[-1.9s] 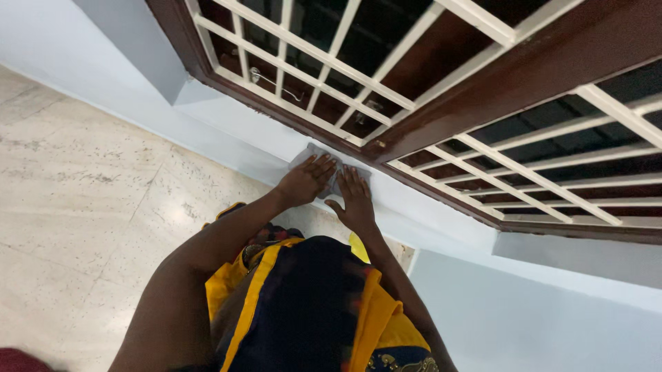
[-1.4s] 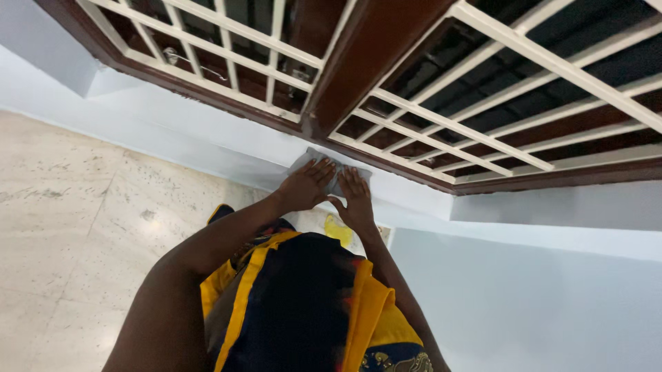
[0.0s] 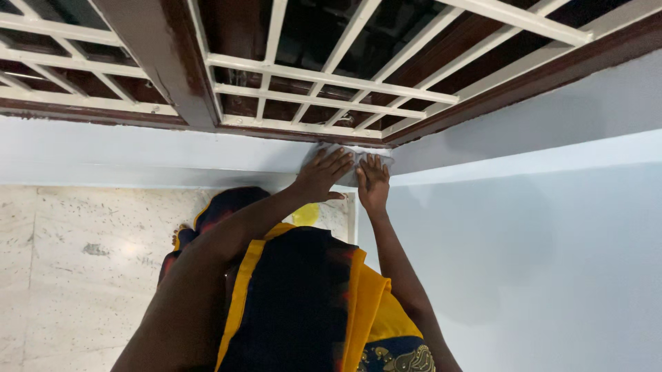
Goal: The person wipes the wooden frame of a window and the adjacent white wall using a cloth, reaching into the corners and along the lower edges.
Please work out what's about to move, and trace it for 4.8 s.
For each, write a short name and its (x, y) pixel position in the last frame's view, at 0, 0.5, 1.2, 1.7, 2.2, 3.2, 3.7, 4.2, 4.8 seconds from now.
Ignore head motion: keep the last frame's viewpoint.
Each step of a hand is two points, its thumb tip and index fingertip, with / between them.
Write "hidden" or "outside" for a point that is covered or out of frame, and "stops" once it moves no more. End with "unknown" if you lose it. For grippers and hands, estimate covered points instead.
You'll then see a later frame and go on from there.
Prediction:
grey cleaning cloth: (353, 163) (315, 158) (214, 153) (150, 145) (102, 140) (178, 157) (273, 160) (343, 169) (322, 164)
left hand: (343, 200)/(351, 162) (307, 194)/(310, 155) (210, 172)/(214, 145) (144, 159)/(149, 135) (88, 150)/(91, 124) (179, 163)/(156, 137) (273, 175)/(258, 146) (338, 199)/(339, 163) (310, 204)/(314, 160)
right hand: (360, 170)/(361, 162) (319, 174)/(325, 156) (218, 185)/(228, 147) (158, 191)/(165, 140) (117, 189)/(110, 136) (192, 191)/(184, 153) (287, 180)/(280, 157) (346, 163)/(348, 157) (317, 181)/(330, 159)

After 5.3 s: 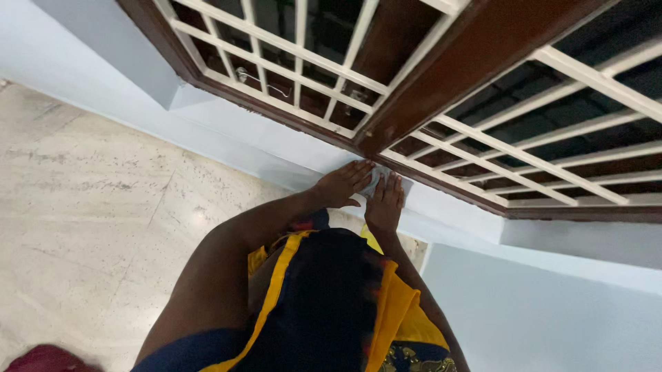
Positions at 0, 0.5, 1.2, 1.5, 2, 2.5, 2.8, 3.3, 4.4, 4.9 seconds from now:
grey cleaning cloth: (376, 179) (305, 157) (252, 126) (241, 129) (274, 140) (345, 170) (390, 184) (436, 201) (344, 172) (272, 147)
left hand: (360, 208)/(372, 174) (296, 182)/(299, 147) (255, 155)/(247, 110) (238, 149)/(226, 103) (276, 164)/(260, 116) (340, 196)/(335, 149) (377, 214)/(383, 170) (418, 233)/(430, 193) (324, 195)/(336, 160) (255, 170)/(263, 133)
right hand: (366, 197)/(384, 176) (301, 188)/(312, 156) (248, 164)/(260, 128) (244, 160)/(252, 126) (276, 170)/(285, 137) (344, 196)/(356, 166) (388, 207)/(400, 179) (448, 224)/(449, 196) (349, 198)/(366, 167) (275, 182)/(292, 145)

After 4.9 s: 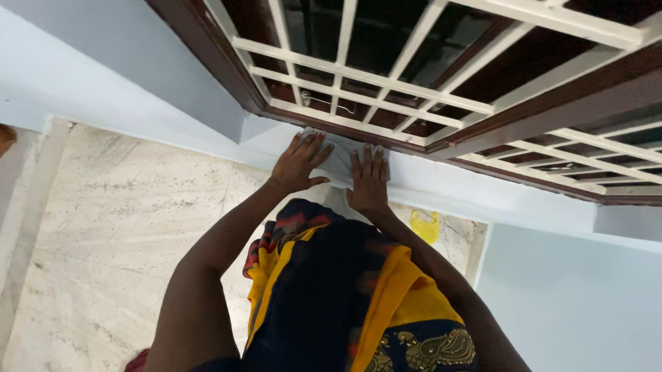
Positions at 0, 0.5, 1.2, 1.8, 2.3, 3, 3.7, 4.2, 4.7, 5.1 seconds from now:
grey cleaning cloth: (340, 157) (286, 144) (293, 145) (375, 161) (476, 174) (503, 178) (406, 161) (321, 149) (279, 139) (277, 138)
left hand: (329, 183)/(331, 145) (281, 145)/(267, 124) (293, 155)/(272, 128) (379, 175)/(363, 147) (473, 205)/(471, 172) (489, 212)/(497, 172) (398, 176)/(397, 154) (312, 159)/(307, 136) (275, 149)/(265, 124) (276, 147)/(261, 121)
right hand: (347, 189)/(359, 151) (295, 182)/(296, 143) (316, 181)/(307, 146) (397, 190)/(390, 159) (490, 198)/(483, 169) (502, 198)/(515, 180) (416, 189)/(425, 164) (335, 182)/(338, 150) (296, 180)/(294, 142) (294, 172)/(285, 138)

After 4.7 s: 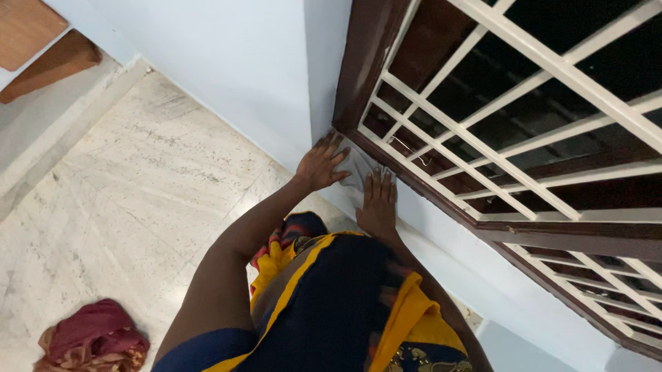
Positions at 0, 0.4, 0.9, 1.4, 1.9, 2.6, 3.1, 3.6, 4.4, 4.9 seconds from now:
grey cleaning cloth: (357, 166) (353, 164) (358, 172) (401, 201) (466, 238) (529, 274) (508, 257) (442, 222) (350, 161) (351, 147)
left hand: (350, 175)/(348, 148) (348, 172)/(342, 143) (350, 179)/(348, 151) (396, 219)/(397, 192) (452, 251)/(465, 230) (503, 291)/(522, 271) (485, 268)/(509, 249) (423, 237)/(438, 209) (344, 175)/(342, 142) (351, 161)/(341, 130)
right hand: (356, 210)/(370, 175) (356, 202)/(362, 167) (359, 210)/(371, 175) (401, 219)/(406, 202) (469, 250)/(471, 241) (522, 283)/(535, 278) (507, 264)/(523, 260) (435, 227)/(457, 222) (350, 193)/(363, 169) (350, 178)/(358, 154)

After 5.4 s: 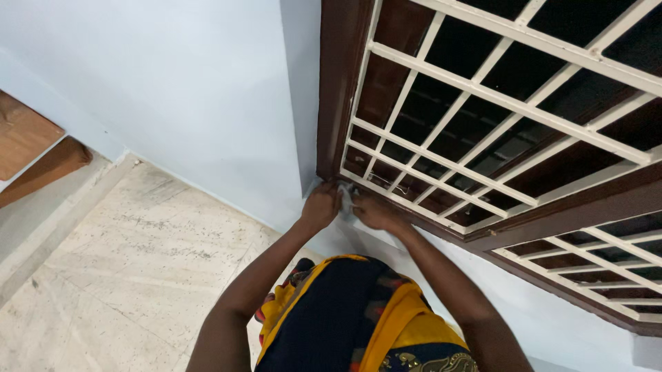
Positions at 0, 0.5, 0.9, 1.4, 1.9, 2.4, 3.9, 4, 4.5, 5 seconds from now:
grey cleaning cloth: (344, 198) (340, 149) (334, 71) (335, 145) (327, 185) (344, 191) (440, 203) (444, 190) (560, 38) outside

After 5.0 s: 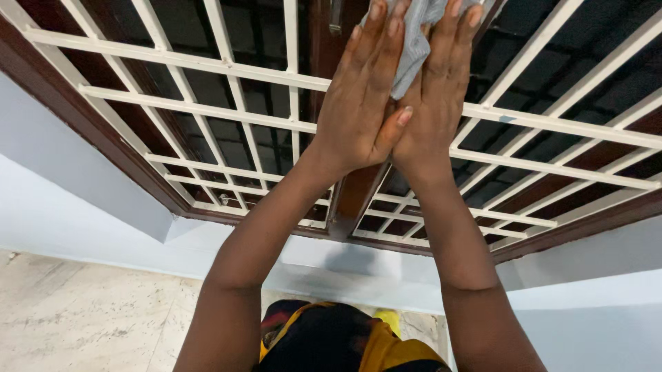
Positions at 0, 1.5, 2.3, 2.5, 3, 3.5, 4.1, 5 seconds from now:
grey cleaning cloth: (416, 36) (341, 250) (337, 267) (329, 254) (344, 276) (342, 260) (344, 244) (358, 177)
left hand: (407, 108)/(385, 35) (343, 280)/(331, 252) (308, 260)/(303, 241) (314, 257)/(316, 254) (314, 254)/(332, 259) (326, 264)/(326, 253) (332, 242)/(330, 253) (346, 206)/(342, 188)
right hand: (385, 76)/(416, 20) (346, 270)/(343, 252) (360, 264)/(358, 260) (337, 289)/(337, 278) (360, 270)/(360, 270) (355, 265)/(359, 264) (353, 267)/(349, 257) (352, 199)/(358, 177)

